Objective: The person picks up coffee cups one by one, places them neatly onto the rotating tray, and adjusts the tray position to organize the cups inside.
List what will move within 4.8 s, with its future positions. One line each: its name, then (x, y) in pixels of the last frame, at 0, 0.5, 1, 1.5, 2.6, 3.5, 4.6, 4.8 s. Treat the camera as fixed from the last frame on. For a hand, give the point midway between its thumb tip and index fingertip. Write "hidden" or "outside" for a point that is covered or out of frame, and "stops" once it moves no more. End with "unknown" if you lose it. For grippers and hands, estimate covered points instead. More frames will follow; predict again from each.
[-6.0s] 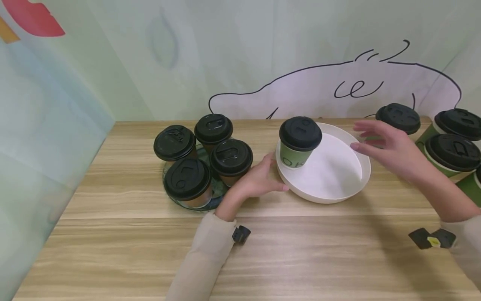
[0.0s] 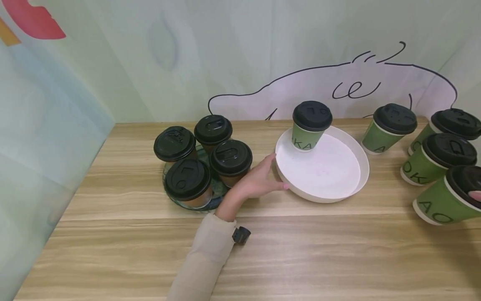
green coffee cup with black lid: hidden hidden (431, 174) (415, 163) (379, 150) (338, 153) (303, 154) (302, 153)

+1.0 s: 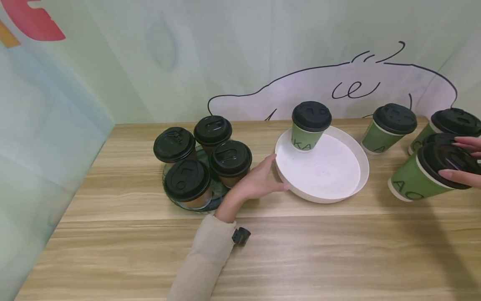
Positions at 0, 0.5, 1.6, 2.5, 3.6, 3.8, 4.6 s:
green coffee cup with black lid: (431, 174) (415, 163) (378, 150) (337, 153) (303, 154) (301, 154) (298, 153)
right hand: (434, 148) (422, 139) (376, 133) (331, 139) (294, 140) (291, 139) (289, 138)

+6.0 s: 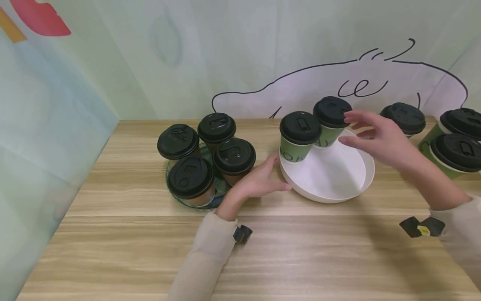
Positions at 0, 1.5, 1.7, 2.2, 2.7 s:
green coffee cup with black lid: (330, 122) (340, 124) (341, 125) stops
green coffee cup with black lid: (298, 138) (302, 130) (303, 129) stops
right hand: (332, 129) (371, 133) (373, 134) (383, 135) (403, 131)

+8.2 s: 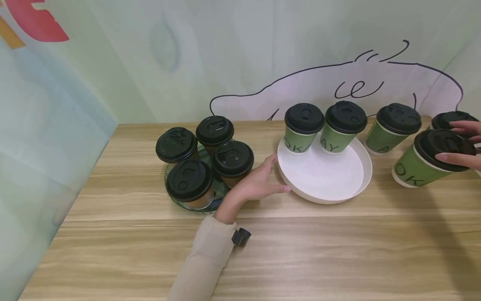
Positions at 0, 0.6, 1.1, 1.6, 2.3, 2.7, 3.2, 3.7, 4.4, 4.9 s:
green coffee cup with black lid: (431, 158) (419, 153) (396, 148) (373, 150) (340, 154) (324, 156) (310, 158) (306, 158) (303, 158) (300, 154)
right hand: (431, 133) (418, 127) (396, 126) (369, 133) (336, 141) (317, 142) (303, 145) (296, 145) (300, 140) (315, 134)

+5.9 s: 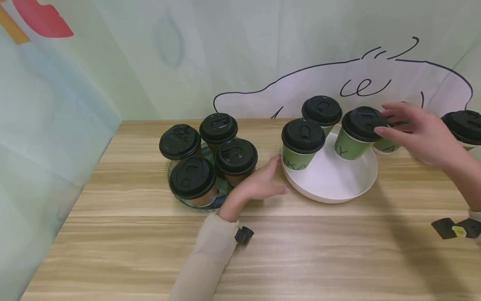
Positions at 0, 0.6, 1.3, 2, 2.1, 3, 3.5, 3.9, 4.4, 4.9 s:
green coffee cup with black lid: (395, 133) (395, 133) (395, 133) (402, 127) (402, 127) (402, 128) (402, 127) (403, 131) (410, 136) (419, 144)
right hand: (368, 117) (389, 112) (401, 114) (399, 114) (399, 114) (398, 113) (397, 113) (398, 115) (406, 116) (415, 120)

